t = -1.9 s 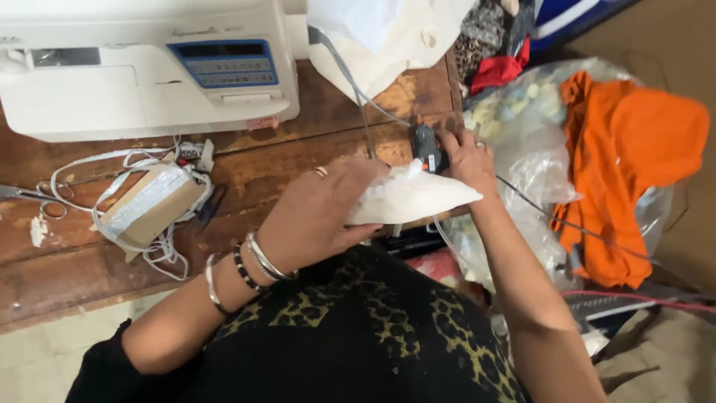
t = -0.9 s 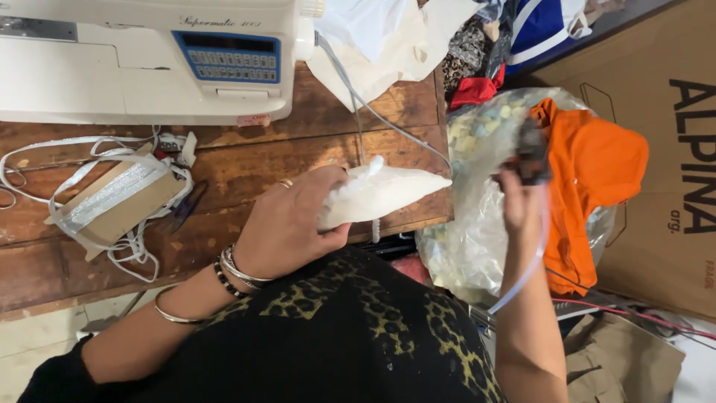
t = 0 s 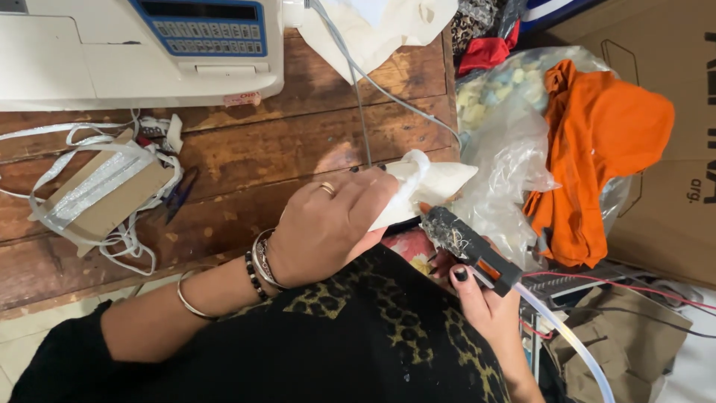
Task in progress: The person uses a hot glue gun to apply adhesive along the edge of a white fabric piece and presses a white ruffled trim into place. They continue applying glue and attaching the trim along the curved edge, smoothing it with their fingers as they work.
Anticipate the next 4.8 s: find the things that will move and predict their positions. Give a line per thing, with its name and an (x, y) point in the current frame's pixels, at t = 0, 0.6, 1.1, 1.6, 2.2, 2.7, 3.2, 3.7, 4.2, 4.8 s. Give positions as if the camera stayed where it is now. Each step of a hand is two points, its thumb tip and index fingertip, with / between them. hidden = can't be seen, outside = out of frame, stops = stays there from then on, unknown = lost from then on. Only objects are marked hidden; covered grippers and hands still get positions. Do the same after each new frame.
black hot glue gun: (468, 247) (461, 247) (467, 246) (470, 248) (473, 251) (485, 265) (502, 276) (515, 276) (522, 277) (525, 278)
white crescent-shaped fabric piece: (403, 195) (404, 194) (405, 195) (402, 194) (404, 200) (419, 203) (438, 203) (444, 202) (444, 203) (436, 202)
white ruffled trim: (412, 179) (413, 183) (415, 184) (412, 183) (408, 189) (417, 197) (429, 197) (428, 197) (424, 196) (415, 197)
left hand: (372, 204)/(392, 178) (384, 217)/(391, 184) (380, 226)/(392, 183) (380, 210)/(389, 184) (383, 228)/(380, 192) (389, 242)/(381, 204) (400, 241)/(386, 212) (399, 243)/(387, 214) (398, 245)/(383, 218) (393, 248)/(373, 220)
right hand: (457, 262)/(437, 270) (450, 263)/(450, 261) (457, 261)/(468, 268) (460, 259)/(473, 267) (464, 265)/(475, 266) (477, 277)/(473, 272) (495, 281)/(489, 278) (502, 281)/(499, 278) (508, 280)/(510, 274) (513, 276)/(514, 280)

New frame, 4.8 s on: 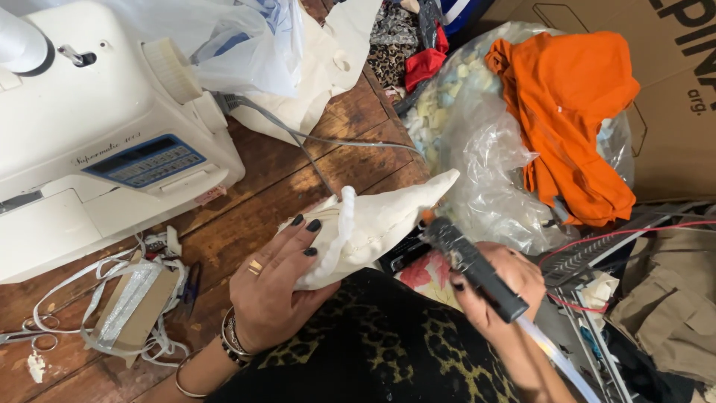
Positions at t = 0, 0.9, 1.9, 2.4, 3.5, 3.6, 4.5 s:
black hot glue gun: (474, 266) (482, 259) (503, 245) (511, 262) (473, 267) (468, 269) (515, 268)
white crescent-shaped fabric piece: (365, 227) (364, 227) (361, 231) (364, 225) (336, 231) stops
white ruffled trim: (343, 229) (338, 230) (330, 234) (341, 227) (345, 222) (341, 221) (340, 214)
left hand: (340, 280)/(312, 262) (340, 279)/(310, 265) (337, 286)/(303, 273) (338, 278)/(311, 260) (319, 290)/(313, 251) (317, 284)/(309, 251) (321, 250)/(301, 242)
right hand: (457, 269)/(470, 271) (463, 264)/(479, 267) (481, 254)/(488, 254) (484, 261)/(484, 255) (443, 282)/(456, 256) (435, 286)/(449, 256) (507, 272)/(501, 275)

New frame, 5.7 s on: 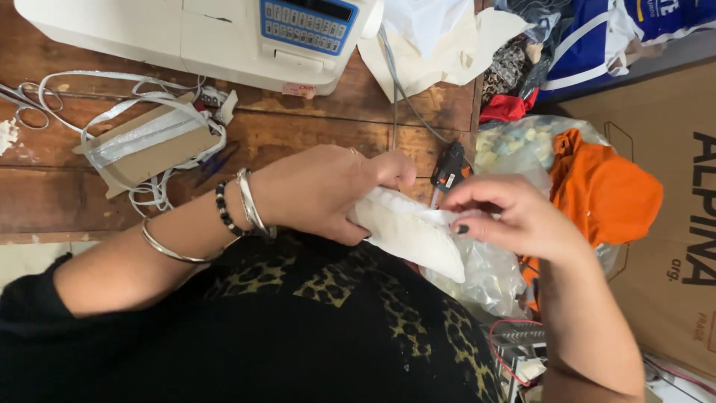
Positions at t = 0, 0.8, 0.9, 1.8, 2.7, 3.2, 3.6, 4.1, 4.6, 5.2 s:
white crescent-shaped fabric piece: (403, 229) (393, 232) (393, 232) (394, 232) (376, 222) (378, 223) (376, 222) (384, 217) (382, 215) (378, 210)
white ruffled trim: (423, 212) (419, 218) (418, 217) (413, 215) (390, 210) (406, 219) (402, 217) (412, 217) (408, 210) (405, 205)
left hand: (363, 237)/(400, 184) (360, 230)/(409, 215) (359, 229)/(409, 215) (354, 224)/(405, 208) (342, 231)/(387, 194) (351, 224)/(392, 212) (350, 217)/(392, 212) (345, 216)/(390, 193) (348, 216)/(386, 188) (347, 212)/(380, 185)
right hand: (452, 228)/(444, 218) (468, 243)/(445, 225) (466, 243)/(440, 227) (463, 231)/(434, 222) (428, 233)/(418, 218) (434, 235)/(421, 224) (427, 241)/(416, 223) (449, 248)/(440, 242) (438, 237)/(432, 223) (440, 242)/(426, 227)

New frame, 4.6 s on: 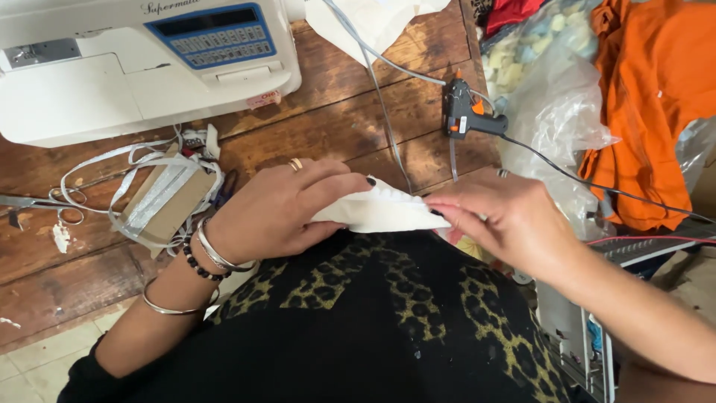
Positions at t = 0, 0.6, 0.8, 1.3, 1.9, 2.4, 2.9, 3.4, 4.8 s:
white crescent-shaped fabric piece: (371, 212) (365, 209) (362, 209) (354, 209) (348, 215) (346, 210) (345, 198) (348, 200) (365, 189)
white ruffled trim: (397, 197) (393, 193) (390, 194) (381, 196) (374, 202) (375, 198) (381, 184) (382, 188) (397, 178)
left hand: (339, 222)/(364, 184) (337, 218)/(358, 182) (335, 219)/(355, 183) (318, 224)/(326, 181) (317, 233)/(314, 188) (312, 230)/(307, 183) (319, 223)/(307, 178) (320, 222)/(308, 180) (381, 199)/(391, 157)
right hand: (440, 214)/(429, 201) (441, 222)/(423, 209) (438, 221)/(419, 208) (447, 224)/(434, 202) (441, 232)/(433, 213) (445, 220)/(429, 207) (497, 202)/(478, 206) (475, 199)/(466, 198) (432, 201)/(433, 188)

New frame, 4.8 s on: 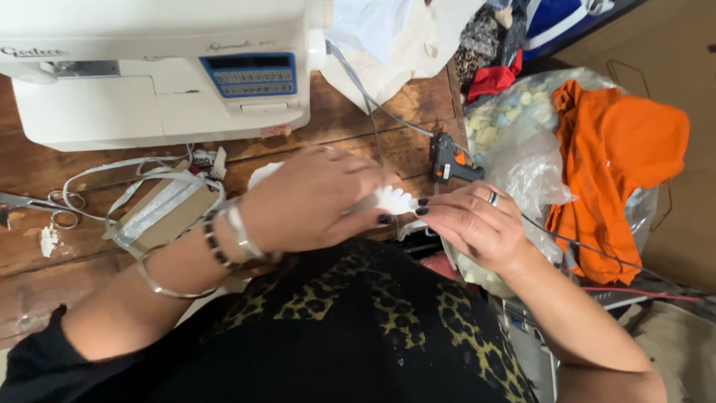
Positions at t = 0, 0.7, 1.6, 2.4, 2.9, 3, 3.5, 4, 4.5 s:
white crescent-shaped fabric piece: (367, 205) (364, 204) (364, 208) (270, 197) (359, 215) (367, 217) (353, 213) (344, 218) (356, 223)
white ruffled trim: (395, 198) (405, 200) (401, 205) (393, 205) (393, 198) (392, 204) (365, 191) (355, 197) (371, 209)
left hand: (380, 214)/(390, 181) (386, 205)/(386, 197) (392, 215)/(396, 201) (390, 214)/(391, 198) (361, 200)/(362, 192) (362, 200)/(365, 191) (336, 196)/(348, 179) (335, 201)/(349, 182) (347, 209)/(352, 191)
right hand: (424, 219)/(425, 208) (430, 201)/(425, 230) (419, 214)/(418, 206) (416, 218)/(407, 196) (409, 213)/(411, 203) (411, 224)/(408, 195) (396, 197)/(392, 187) (373, 195)/(372, 181) (369, 246)/(362, 188)

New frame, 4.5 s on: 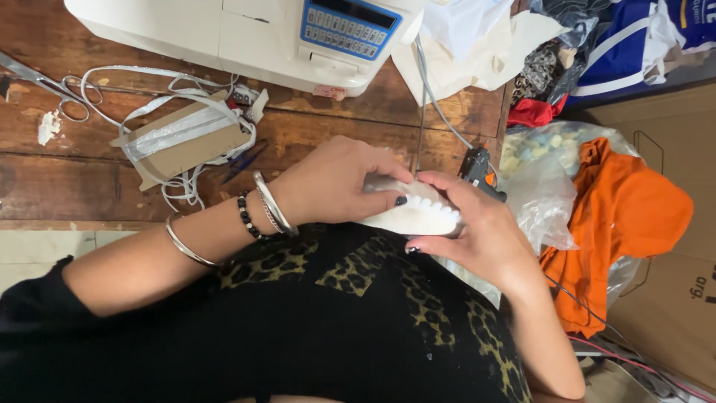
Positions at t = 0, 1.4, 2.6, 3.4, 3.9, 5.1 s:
black hot glue gun: (479, 171) (479, 171) (479, 171) (564, 192) (491, 217) (468, 226)
white crescent-shaped fabric piece: (405, 214) (419, 185) (370, 211) (424, 200) (434, 194) (446, 182)
white ruffled trim: (425, 204) (448, 172) (360, 106) (395, 108) (418, 120) (421, 128)
left hand: (402, 197)/(407, 181) (374, 207)/(399, 145) (343, 138)/(346, 124) (385, 159)/(385, 146) (399, 168)/(399, 160) (398, 177)/(401, 178)
right hand: (413, 240)/(424, 181) (461, 214)/(473, 152) unknown

